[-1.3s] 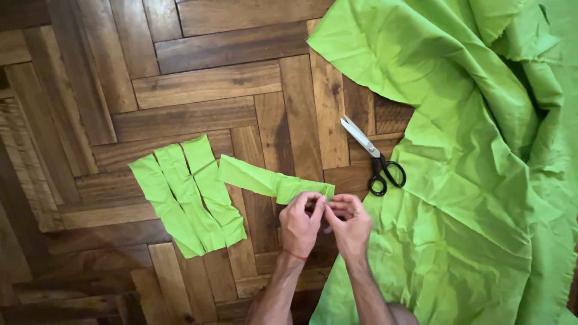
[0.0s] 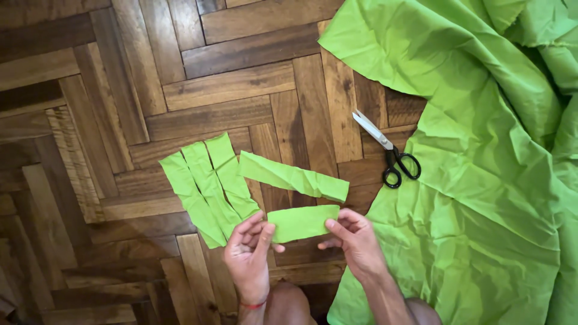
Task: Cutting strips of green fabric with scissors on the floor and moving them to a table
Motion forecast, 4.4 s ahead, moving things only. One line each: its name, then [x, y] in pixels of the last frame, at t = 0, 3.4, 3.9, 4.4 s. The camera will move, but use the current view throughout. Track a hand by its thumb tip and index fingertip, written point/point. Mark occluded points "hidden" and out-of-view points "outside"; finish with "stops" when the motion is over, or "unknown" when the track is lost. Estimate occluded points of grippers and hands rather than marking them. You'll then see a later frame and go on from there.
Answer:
black-handled scissors: [388, 149] hidden hidden outside
short folded green fabric strip: [303, 223] outside outside outside
left hand: [271, 230]/[260, 213] outside outside outside

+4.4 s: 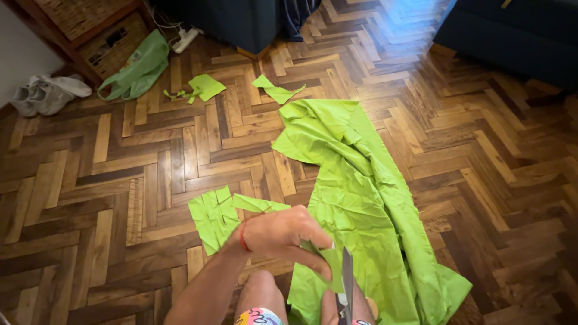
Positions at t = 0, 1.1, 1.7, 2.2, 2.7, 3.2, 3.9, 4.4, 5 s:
black-handled scissors: [346, 296] [343, 229] [331, 229] [334, 247] [334, 247] [334, 247] [334, 247] [334, 247] [344, 225]
short folded green fabric strip: [327, 262] [244, 269] [233, 278] [190, 282] [186, 282] [184, 283] [181, 291] [173, 279] [183, 258]
long green fabric strip: [261, 206] [261, 206] [261, 206] [225, 210] [235, 219] [237, 223] [227, 235] stops
large green fabric sheet: [366, 203] [366, 203] [366, 203] [366, 203] [366, 203] [366, 203] [366, 203] [366, 171] [395, 240]
left hand: [323, 279]/[319, 262] [241, 260]/[241, 255] [229, 267]/[226, 265] [183, 274]/[182, 271] [174, 272]/[174, 273] [171, 273]/[173, 274] [170, 279]/[170, 282] [160, 265]/[160, 270] [334, 226]/[338, 224]
right hand: [333, 291]/[340, 256] [335, 242]/[346, 235] [309, 240]/[306, 230] [231, 234]/[230, 223] [227, 222]/[240, 210] [228, 222]/[245, 211] [273, 152]/[278, 141] [376, 158]/[383, 154] [403, 248]/[425, 245]

